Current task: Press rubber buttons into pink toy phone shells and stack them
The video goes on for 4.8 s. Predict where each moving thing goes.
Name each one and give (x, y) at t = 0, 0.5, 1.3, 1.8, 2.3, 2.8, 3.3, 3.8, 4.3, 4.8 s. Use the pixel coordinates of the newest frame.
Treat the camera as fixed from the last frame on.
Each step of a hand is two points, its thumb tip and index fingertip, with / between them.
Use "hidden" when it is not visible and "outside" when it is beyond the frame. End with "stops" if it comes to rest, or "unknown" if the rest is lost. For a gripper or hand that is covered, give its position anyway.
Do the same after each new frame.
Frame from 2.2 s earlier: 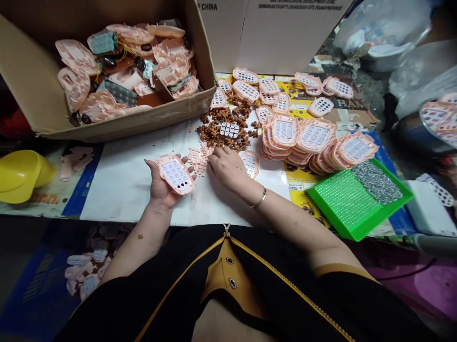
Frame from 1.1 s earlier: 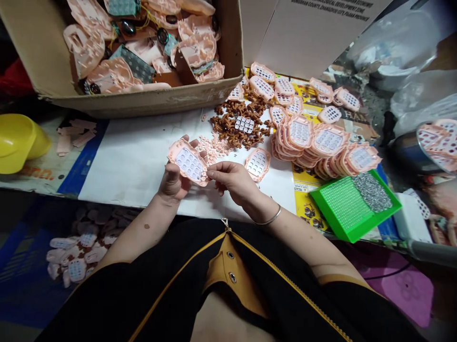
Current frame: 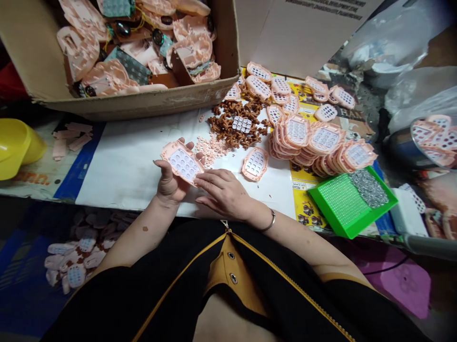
pink toy phone front shell: (184, 163) (257, 139) (303, 125) stops
pink toy phone front shell: (255, 163) (255, 163) (252, 167) (236, 160) (207, 169) (199, 146) (196, 155) (203, 158) (203, 158) (183, 146)
white rubber keypad: (241, 124) (241, 124) (241, 124) (241, 124) (241, 124) (238, 120) (241, 130) (220, 158) (202, 158) (183, 145)
left hand: (157, 157)/(185, 142) (215, 149)/(220, 149) (248, 180)/(257, 157) (232, 182)/(240, 159) (222, 175)/(219, 140) (195, 147)/(199, 129) (171, 132)/(201, 130) (192, 145)/(206, 139) (190, 147)/(208, 141) (161, 131)/(176, 132)
right hand: (198, 197)/(194, 182) (269, 174)/(259, 172) (303, 145)/(294, 143) (251, 159)/(249, 152) (222, 178)/(213, 187) (244, 129)/(238, 119) (241, 129)/(242, 135) (218, 158)/(211, 154) (215, 177)/(197, 163) (222, 167)/(221, 167)

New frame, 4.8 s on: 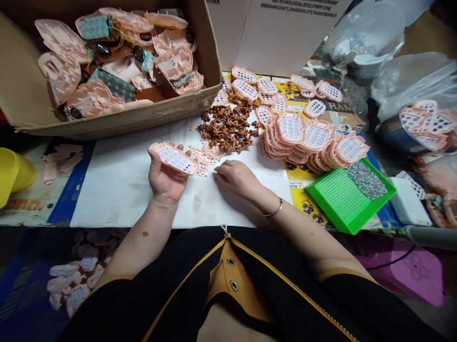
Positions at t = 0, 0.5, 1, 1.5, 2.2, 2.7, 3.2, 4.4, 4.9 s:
pink toy phone front shell: (174, 159) (176, 159) (178, 159) (190, 165) (188, 165) (191, 165) (262, 164) (265, 173) (265, 173)
white rubber keypad: (174, 158) (176, 158) (179, 158) (190, 164) (188, 164) (191, 164) (262, 164) (264, 173) (264, 173)
left hand: (149, 147)/(166, 146) (153, 148)/(169, 145) (157, 148)/(170, 146) (174, 155)/(194, 148) (170, 155)/(191, 148) (168, 152)/(191, 147) (234, 205)/(230, 192) unknown
right hand: (217, 174)/(216, 173) (221, 173)/(221, 180) (232, 181)/(221, 180) (209, 179)/(206, 177) (203, 199)/(202, 183) (211, 189)/(207, 182) (276, 186)/(267, 184) (275, 192)/(270, 183) (276, 189)/(271, 184)

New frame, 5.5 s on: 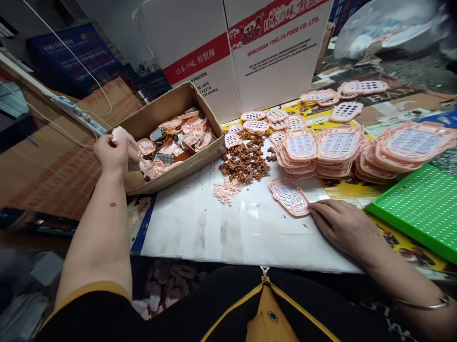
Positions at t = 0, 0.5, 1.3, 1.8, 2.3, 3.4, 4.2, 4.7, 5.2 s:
pink toy phone back shell: (126, 143) (185, 178) (228, 259) (228, 286) (229, 279) (217, 253) (263, 243) (240, 240) (215, 251)
green and brown circuit board: hidden (210, 208) (234, 215) (248, 230) (247, 229) (242, 267) hidden hidden (249, 250)
small round black speaker: hidden (226, 212) (255, 249) (271, 269) (257, 259) (265, 233) (259, 242) (256, 248) (272, 236)
left hand: (128, 141)/(122, 142) (184, 177)/(172, 171) (204, 232)/(233, 216) (199, 255)/(245, 238) (205, 253)/(241, 232) (191, 241)/(227, 221) (267, 277)/(263, 253) (249, 249)/(240, 213) (213, 278)/(223, 209)
right hand: (311, 212)/(306, 206) (266, 224)/(263, 202) (251, 273)/(244, 257) (267, 219)/(240, 234) (267, 274)/(251, 248) (262, 242)/(262, 235) (273, 252)/(262, 239) (256, 264)/(253, 244) (276, 245)/(266, 234)

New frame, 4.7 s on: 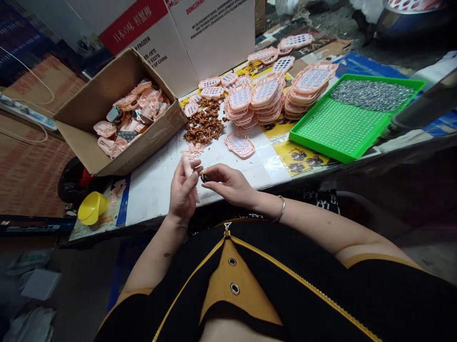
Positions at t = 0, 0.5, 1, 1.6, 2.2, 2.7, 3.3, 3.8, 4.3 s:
pink toy phone back shell: (190, 174) (156, 169) (177, 179) (194, 188) (200, 190) (204, 193) (208, 197) (192, 191) (205, 200)
green and brown circuit board: hidden (191, 173) (219, 202) (222, 209) (225, 204) (229, 203) (229, 199) (220, 186) (212, 171)
small round black speaker: (204, 178) (205, 159) (194, 175) (201, 174) (203, 172) (203, 176) (209, 183) (186, 177) (201, 185)
left hand: (194, 174)/(190, 157) (152, 180)/(160, 143) unknown
right hand: (202, 186)/(203, 178) (209, 164)/(201, 159) (206, 179)/(189, 181) (211, 178)/(193, 176) (211, 177)/(201, 173) (210, 179)/(203, 175) (209, 186)/(209, 178) (221, 189)/(214, 170) (212, 172)/(217, 164)

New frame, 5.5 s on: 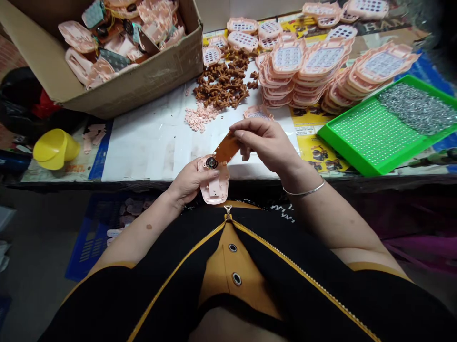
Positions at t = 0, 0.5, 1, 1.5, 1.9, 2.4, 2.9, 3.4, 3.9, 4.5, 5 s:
pink toy phone back shell: (214, 181) (216, 180) (219, 181) (221, 181) (223, 182) (223, 180) (221, 178) (223, 176) (220, 172) (216, 168) (215, 166)
green and brown circuit board: (228, 147) (224, 146) (225, 145) (228, 146) (231, 145) (235, 154) (229, 166) (232, 153) (233, 158) (222, 166) (220, 163)
small round black speaker: (211, 162) (214, 162) (216, 164) (218, 163) (221, 164) (220, 163) (218, 161) (216, 159) (210, 154) (209, 151) (206, 149)
left hand: (223, 173)/(222, 161) (224, 165)/(224, 163) (224, 167)/(226, 164) (228, 172)/(227, 163) (231, 166)/(229, 167) (227, 163)/(226, 162) (220, 163)/(222, 154) (225, 164)/(224, 158) (217, 158)/(218, 148) stops
right hand: (232, 136)/(229, 130) (220, 149)/(223, 142) (222, 143)/(226, 145) (224, 149)/(227, 150) (227, 146)/(228, 149) (238, 156)/(237, 157) (238, 175)/(228, 166) (237, 154)/(227, 139) (248, 158)/(235, 153) (236, 173)/(224, 168) (234, 171)/(223, 164)

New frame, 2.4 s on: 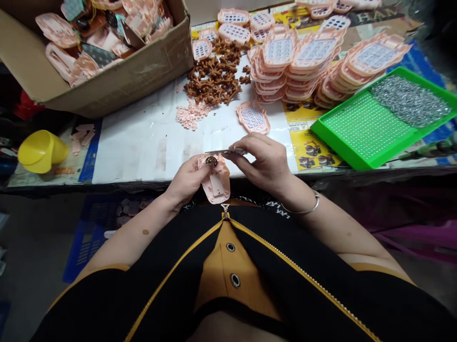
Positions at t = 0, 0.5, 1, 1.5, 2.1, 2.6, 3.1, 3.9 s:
pink toy phone back shell: (216, 180) (213, 177) (215, 175) (212, 171) (208, 167) (207, 165) (204, 166) (211, 171)
green and brown circuit board: (226, 153) (220, 165) (222, 151) (224, 157) (213, 165) (211, 162) (208, 166) (214, 173)
small round black speaker: (211, 161) (210, 160) (208, 158) (202, 153) (199, 150) (197, 148) (197, 150) (207, 153)
left hand: (219, 162)/(218, 161) (212, 162)/(215, 152) (217, 163)/(216, 156) (209, 157)/(209, 147) (210, 156)/(210, 145) (209, 158)/(209, 145) (205, 161)/(207, 145) (218, 161)/(218, 152)
right hand: (229, 154)/(228, 156) (230, 174)/(219, 166) (228, 152)/(217, 138) (239, 157)/(226, 151) (228, 172)/(215, 167) (226, 170)/(214, 163) (221, 175)/(210, 169) (212, 190)/(206, 154)

